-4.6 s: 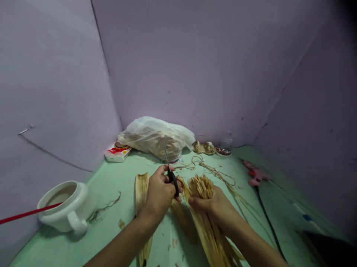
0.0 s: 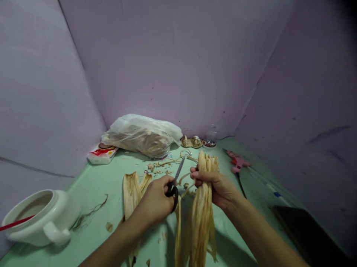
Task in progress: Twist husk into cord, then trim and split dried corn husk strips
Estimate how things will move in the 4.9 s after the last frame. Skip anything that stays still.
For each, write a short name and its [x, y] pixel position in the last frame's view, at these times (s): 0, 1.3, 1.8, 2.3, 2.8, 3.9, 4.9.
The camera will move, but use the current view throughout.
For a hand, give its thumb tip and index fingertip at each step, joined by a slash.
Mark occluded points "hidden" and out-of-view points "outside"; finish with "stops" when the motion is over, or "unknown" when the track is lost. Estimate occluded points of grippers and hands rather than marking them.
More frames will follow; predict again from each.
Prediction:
black-handled scissors: [175, 184] [169, 183] [155, 168] [159, 172] [155, 167] [170, 183] [165, 184]
bundle of dried corn husks: [203, 208] [207, 203] [224, 205] [211, 219] [204, 228] [228, 204] [229, 207]
long narrow corn husk: [178, 230] [178, 230] [178, 230] [178, 230] [180, 221] [213, 183] [211, 193]
left hand: [175, 198]/[178, 190] [176, 187]/[179, 181] [167, 174]/[160, 166] [170, 179]/[165, 168] [163, 177]/[159, 169] [173, 195]/[177, 185] [166, 195]/[173, 183]
right hand: [192, 175]/[192, 171] [202, 173]/[204, 166] [212, 177]/[212, 165] [182, 205]/[182, 195] [184, 210]/[180, 206] [201, 175]/[199, 167] [199, 186]/[196, 176]

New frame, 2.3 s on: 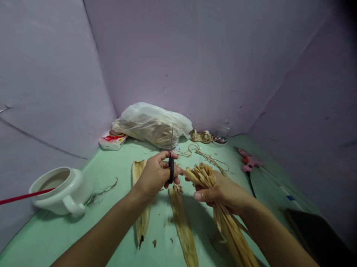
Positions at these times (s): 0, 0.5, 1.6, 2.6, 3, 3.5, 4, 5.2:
black-handled scissors: [171, 161] [166, 156] [181, 173] [175, 173] [153, 153] [138, 156] [158, 153] [165, 158]
bundle of dried corn husks: [223, 211] [212, 219] [242, 200] [243, 202] [236, 201] [221, 202] [203, 211] [214, 218]
long narrow corn husk: [183, 224] [189, 210] [228, 177] [226, 186] [228, 186] hidden hidden hidden
wide pale corn husk: [141, 208] [141, 208] [141, 208] [141, 208] [141, 208] [143, 203] [177, 198] [200, 203]
left hand: [182, 169]/[177, 157] [174, 166]/[170, 158] [183, 185]/[187, 175] [176, 184]/[183, 173] [159, 159]/[154, 158] [139, 163]/[139, 161] [167, 160]/[162, 152] [170, 172]/[169, 156]
right hand: [193, 195]/[193, 186] [192, 200]/[189, 196] [215, 167]/[211, 160] [213, 178]/[209, 169] [207, 172]/[207, 167] [198, 176]/[206, 178] [188, 178]/[185, 180] [194, 190]/[181, 176]

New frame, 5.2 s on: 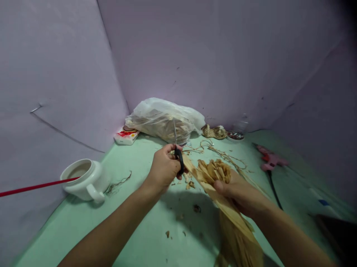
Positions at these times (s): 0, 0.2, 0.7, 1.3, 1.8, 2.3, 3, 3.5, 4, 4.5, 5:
black-handled scissors: [177, 152] [177, 153] [189, 166] [188, 168] [187, 171] [180, 159] [168, 158] [183, 163] [168, 202] [168, 203] [161, 207]
bundle of dried corn husks: [233, 215] [229, 209] [253, 194] [259, 199] [260, 204] [262, 206] [241, 206] [223, 208] [224, 205] [227, 203] [230, 202]
wide pale corn husk: [218, 199] [221, 206] [259, 188] [265, 194] [273, 201] [274, 201] [240, 197] hidden hidden hidden hidden
dark-tipped corn husk: [148, 198] [148, 198] [148, 198] [148, 198] [148, 198] [148, 198] [151, 193] [188, 197] [197, 190] [201, 186] [198, 186]
left hand: [183, 167]/[182, 151] [183, 166]/[181, 152] [193, 181]/[199, 165] [187, 182]/[196, 169] [194, 182]/[198, 170] [181, 169]/[186, 161] [163, 164]/[165, 160] [182, 177]/[191, 158] [155, 214]/[166, 207] [153, 216]/[166, 193] unknown
right hand: [209, 186]/[195, 171] [199, 189]/[197, 178] [229, 161]/[227, 164] [228, 168]/[228, 173] [224, 174]/[222, 175] [229, 170]/[228, 174] [214, 175]/[219, 174] [205, 174]/[207, 171] [212, 173]/[213, 171] [215, 170]/[216, 168] [216, 168]/[218, 166]

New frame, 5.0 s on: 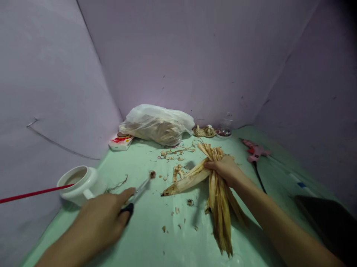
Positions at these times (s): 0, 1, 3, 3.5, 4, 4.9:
black-handled scissors: [155, 205] [141, 216] hidden hidden [190, 138] [162, 165]
bundle of dried corn husks: [219, 194] [223, 194] [234, 192] [234, 191] [236, 183] [229, 193]
dark-tipped corn husk: [187, 181] [192, 178] [203, 178] [203, 179] [208, 173] [186, 190]
right hand: [205, 164]/[207, 163] [207, 164]/[210, 163] [215, 160]/[217, 158] [216, 160]/[217, 158] [221, 156]/[219, 153] [202, 169]/[201, 160]

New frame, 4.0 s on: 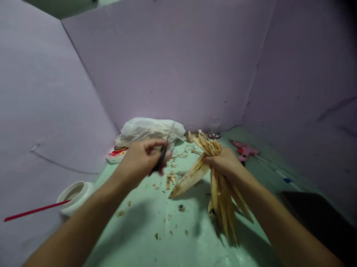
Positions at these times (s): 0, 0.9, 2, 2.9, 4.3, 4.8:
black-handled scissors: [165, 150] [148, 175] [163, 174] [153, 165] [154, 173] [154, 173]
bundle of dried corn husks: [220, 185] [209, 195] [197, 205] hidden [212, 183] [212, 184]
dark-tipped corn husk: [191, 178] [170, 195] [167, 213] hidden [206, 174] [206, 175]
left hand: [167, 153]/[166, 148] [160, 177]/[157, 169] [179, 183]/[172, 170] [166, 169]/[165, 167] [166, 183]/[169, 180] [164, 182]/[169, 178]
right hand: [205, 161]/[204, 158] [185, 175]/[186, 167] [173, 183]/[174, 172] unknown

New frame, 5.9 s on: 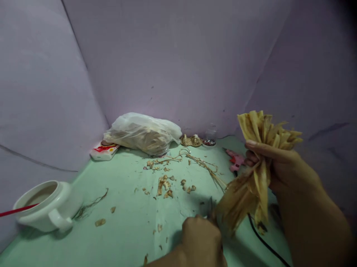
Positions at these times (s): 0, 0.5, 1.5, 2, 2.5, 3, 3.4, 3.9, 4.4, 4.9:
black-handled scissors: [211, 215] [140, 187] [103, 184] stops
bundle of dried corn husks: [257, 171] [259, 171] [206, 196] [170, 204] [163, 202] [138, 196] [126, 182] [120, 194] [140, 200] [157, 205]
pile of husk clippings: [165, 187] [138, 174] [111, 171] stops
left hand: [215, 251]/[213, 230] [138, 188]/[139, 184] [155, 171]/[154, 163] [176, 171]/[186, 181] [171, 193]/[174, 188] [145, 181]/[151, 178] [133, 173]/[143, 164] [127, 170]/[137, 163] unknown
right hand: [245, 145]/[252, 144] [245, 143]/[251, 145] [189, 168]/[192, 168] [171, 180]/[166, 177] [167, 164]/[160, 177] [223, 152]/[223, 154] [242, 146]/[242, 146] [202, 163]/[203, 165] [175, 179]/[176, 182] [171, 184]/[176, 192]

